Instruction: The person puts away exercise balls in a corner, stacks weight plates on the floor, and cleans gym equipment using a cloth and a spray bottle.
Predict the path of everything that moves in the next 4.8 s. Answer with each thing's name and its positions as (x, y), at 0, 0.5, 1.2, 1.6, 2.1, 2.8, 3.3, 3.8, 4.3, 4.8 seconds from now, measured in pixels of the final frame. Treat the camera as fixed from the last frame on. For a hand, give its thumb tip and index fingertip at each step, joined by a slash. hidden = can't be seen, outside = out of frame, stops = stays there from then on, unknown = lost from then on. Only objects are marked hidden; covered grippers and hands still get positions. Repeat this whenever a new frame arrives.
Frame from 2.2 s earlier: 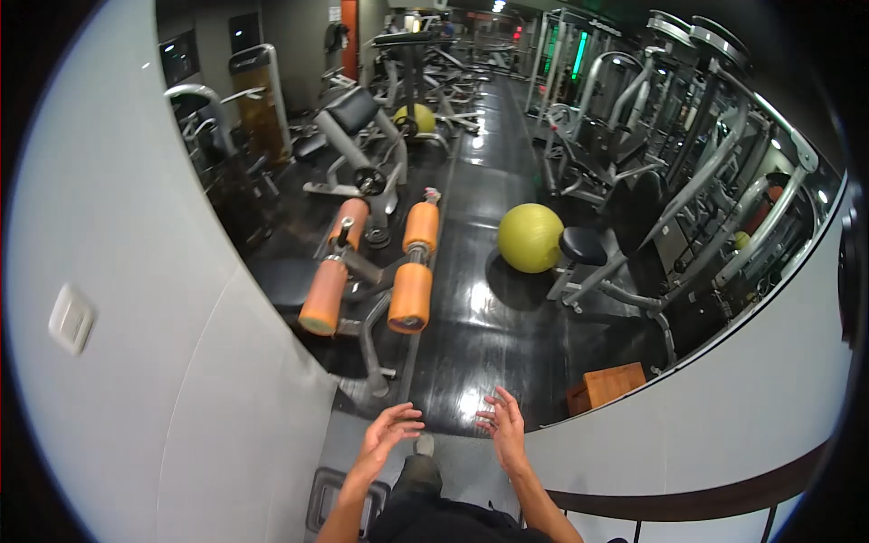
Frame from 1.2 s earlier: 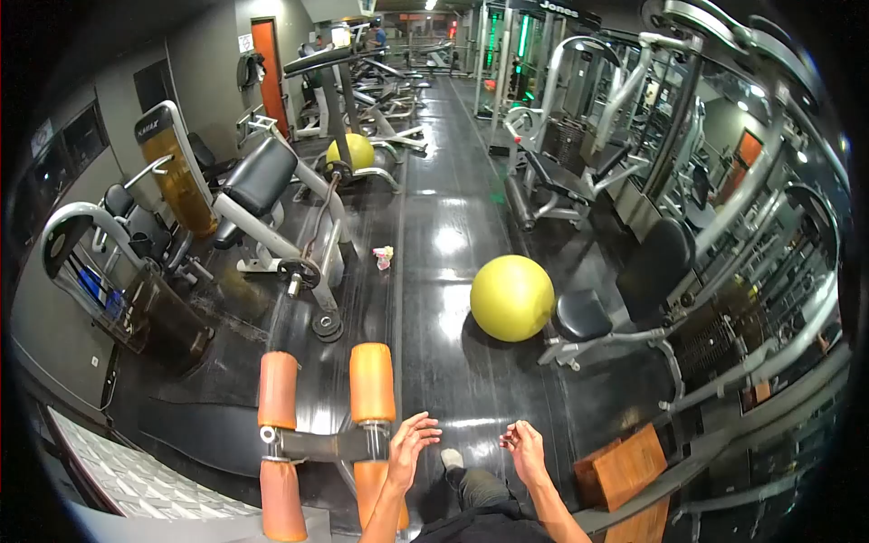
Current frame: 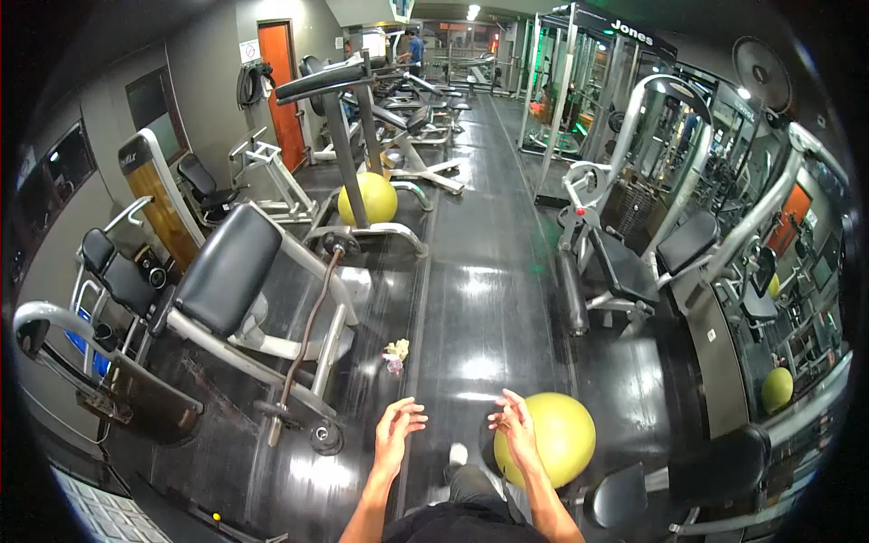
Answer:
yellow exercise ball: (368, 201) (368, 201) (368, 201) (368, 201) (368, 201) (368, 201) (368, 201) (369, 201) (381, 197) (400, 203)
left hand: (407, 413)/(412, 401) (418, 259)/(426, 266) (440, 170)/(444, 173) (434, 148)/(437, 148) (421, 136)/(423, 137) (381, 148)/(382, 150) (378, 174)/(378, 178) (390, 187)/(390, 191) (396, 194)/(388, 197) (407, 208)/(405, 217)
right hand: (507, 407)/(503, 394) (503, 264)/(498, 271) (488, 174)/(484, 178) (475, 144)/(472, 148) (445, 123)/(441, 125) (397, 132)/(395, 138) (375, 154)/(375, 163) (382, 184)/(376, 185) (388, 176)/(383, 173) (414, 177)/(410, 177)

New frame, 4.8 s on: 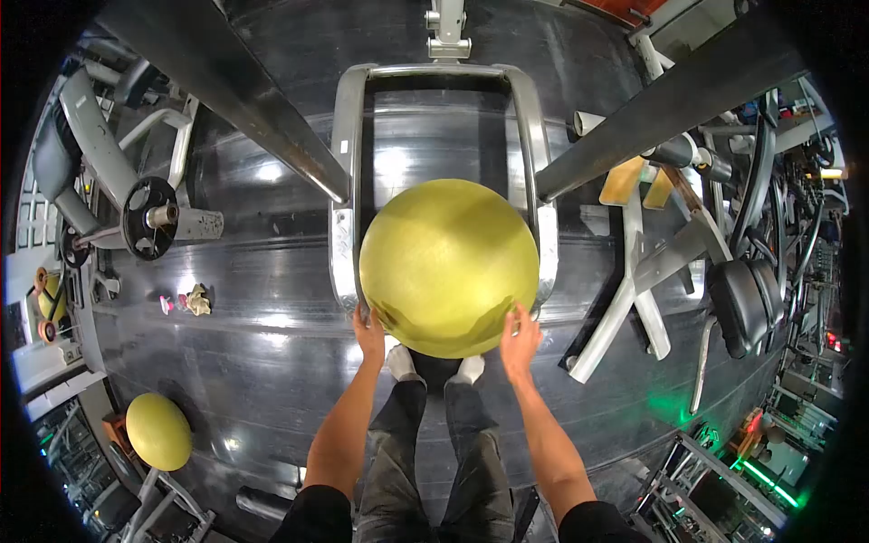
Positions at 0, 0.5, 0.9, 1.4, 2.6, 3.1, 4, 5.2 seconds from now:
yellow exercise ball: (449, 267) (456, 313) (466, 342) (460, 355) (456, 381) (465, 405) (342, 498) (116, 457)
left hand: (374, 309)/(358, 303) (389, 359)/(379, 352) (391, 382)/(390, 381) (396, 384)/(384, 376) (345, 391)/(352, 386) (302, 472)/(315, 445) outside outside/(133, 530)
right hand: (508, 318)/(517, 303) (519, 341)/(533, 325) (537, 364)/(550, 361) (542, 374)/(532, 371) (558, 397)/(541, 387) (619, 423)/(592, 404) outside/(513, 529) unknown

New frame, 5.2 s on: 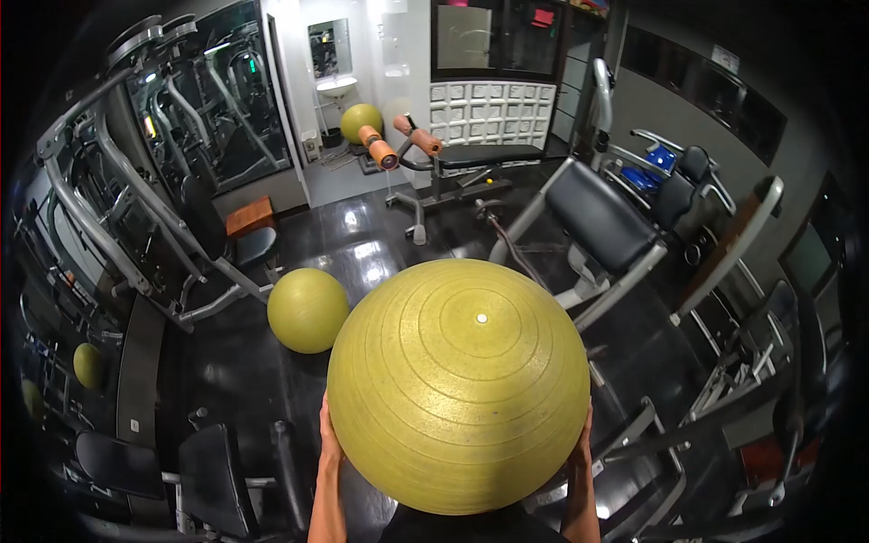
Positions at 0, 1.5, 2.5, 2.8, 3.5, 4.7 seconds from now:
yellow exercise ball: (459, 387) (341, 158) (316, 128) (319, 110) (331, 101) (361, 96)
left hand: (323, 400)/(343, 385) (280, 175)/(288, 176) (278, 124)/(281, 128) (288, 105)/(289, 111) (304, 98)/(306, 102) (345, 90)/(349, 95)
right hand: (590, 398)/(568, 387) (405, 149)/(400, 160) (361, 131)/(355, 138) (355, 112)/(350, 119) (362, 104)/(358, 107) (373, 98)/(375, 103)

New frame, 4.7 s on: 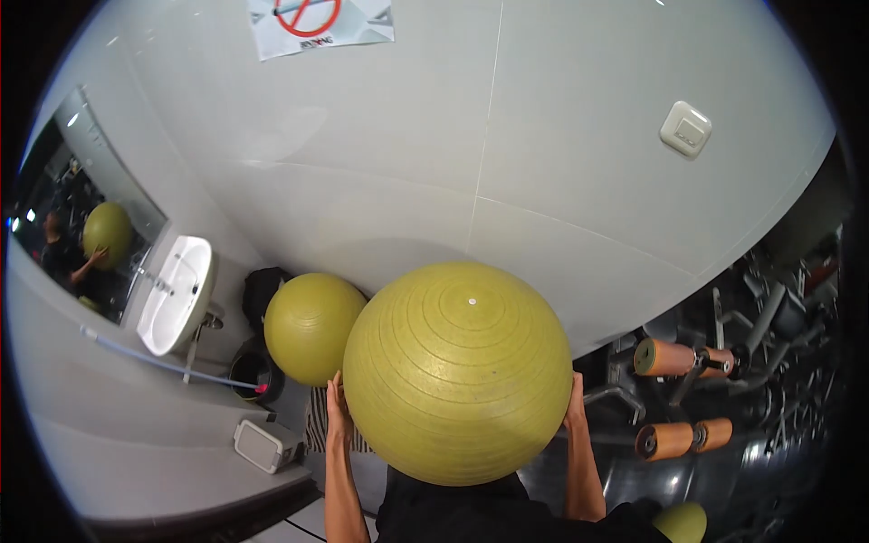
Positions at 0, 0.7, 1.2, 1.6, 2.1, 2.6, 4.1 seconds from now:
yellow exercise ball: (458, 373) (475, 399) (437, 380) (431, 375) (427, 370) (426, 369) (430, 362)
left hand: (329, 382)/(345, 371) (387, 355)/(397, 362) (377, 332)/(378, 342) (372, 342)/(368, 353) (392, 349)/(372, 346) (390, 351)/(373, 346) (594, 506)/(612, 498)
right hand: (577, 371)/(555, 367) (566, 411)/(553, 409) (508, 384)/(498, 384) (491, 372)/(488, 379) (468, 359)/(486, 365) (468, 363)/(485, 368) outside

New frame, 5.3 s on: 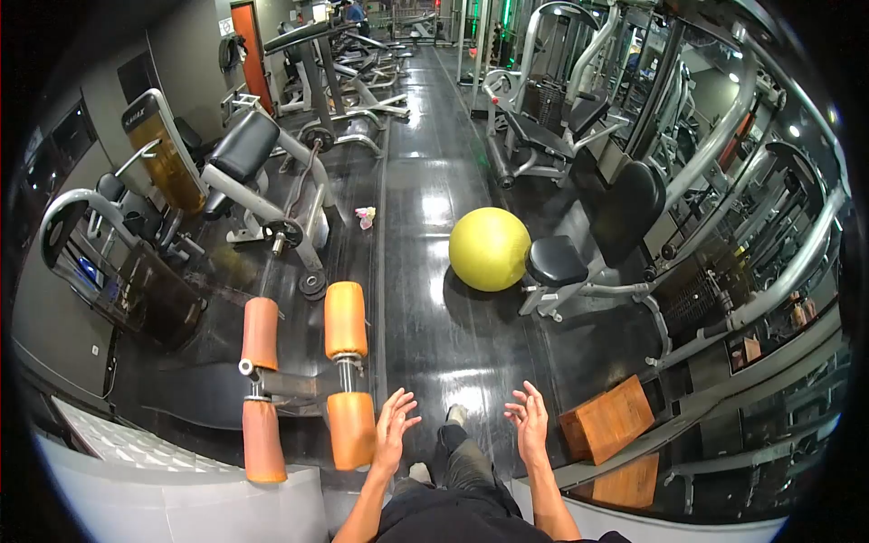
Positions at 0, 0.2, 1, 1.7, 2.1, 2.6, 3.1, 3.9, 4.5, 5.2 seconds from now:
yellow exercise ball: (489, 248) (489, 248) (489, 248) (485, 242) (456, 257) (437, 274) (441, 269) (442, 268) (440, 267) (436, 245)
left hand: (401, 412)/(401, 390) (419, 352)/(419, 337) (445, 220)/(441, 219) (450, 235)/(448, 239) (449, 253)/(437, 259) (414, 269)/(400, 284) (415, 260)/(402, 267) (404, 261)/(394, 274) (399, 257)/(397, 272) (377, 244)/(383, 250)
right hand: (532, 396)/(524, 384) (539, 346)/(532, 337) (504, 209)/(502, 210) (482, 239)/(490, 231) (477, 233)/(480, 223) (467, 248)/(481, 248) (473, 234)/(480, 247) (467, 231)/(479, 240) (474, 228)/(475, 242) (482, 195)/(477, 208)

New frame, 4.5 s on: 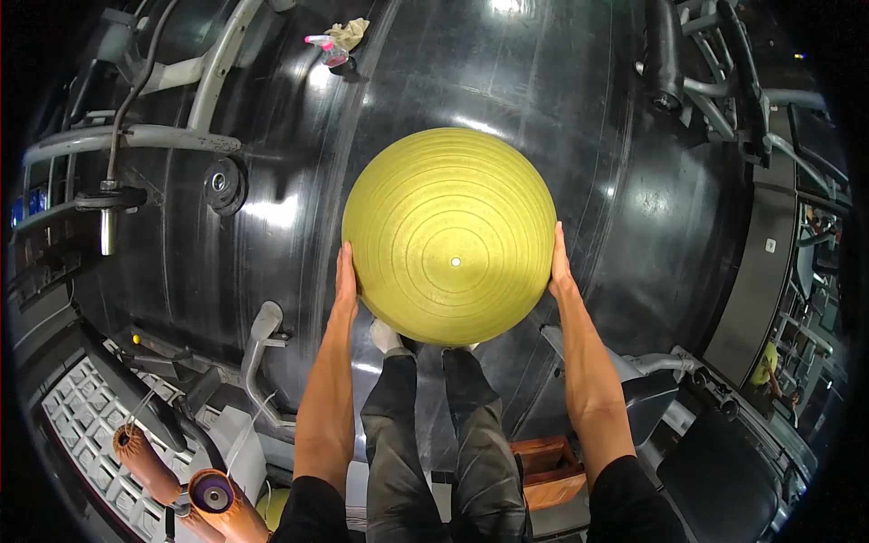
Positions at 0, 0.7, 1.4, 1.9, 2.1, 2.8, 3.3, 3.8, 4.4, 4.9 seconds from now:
yellow exercise ball: (449, 236) (417, 369) outside outside outside outside outside outside outside outside
left hand: (346, 245)/(346, 247) (241, 372)/(268, 349) outside/(174, 532) outside outside outside outside outside outside outside
right hand: (561, 224)/(544, 232) (644, 326)/(600, 311) unknown

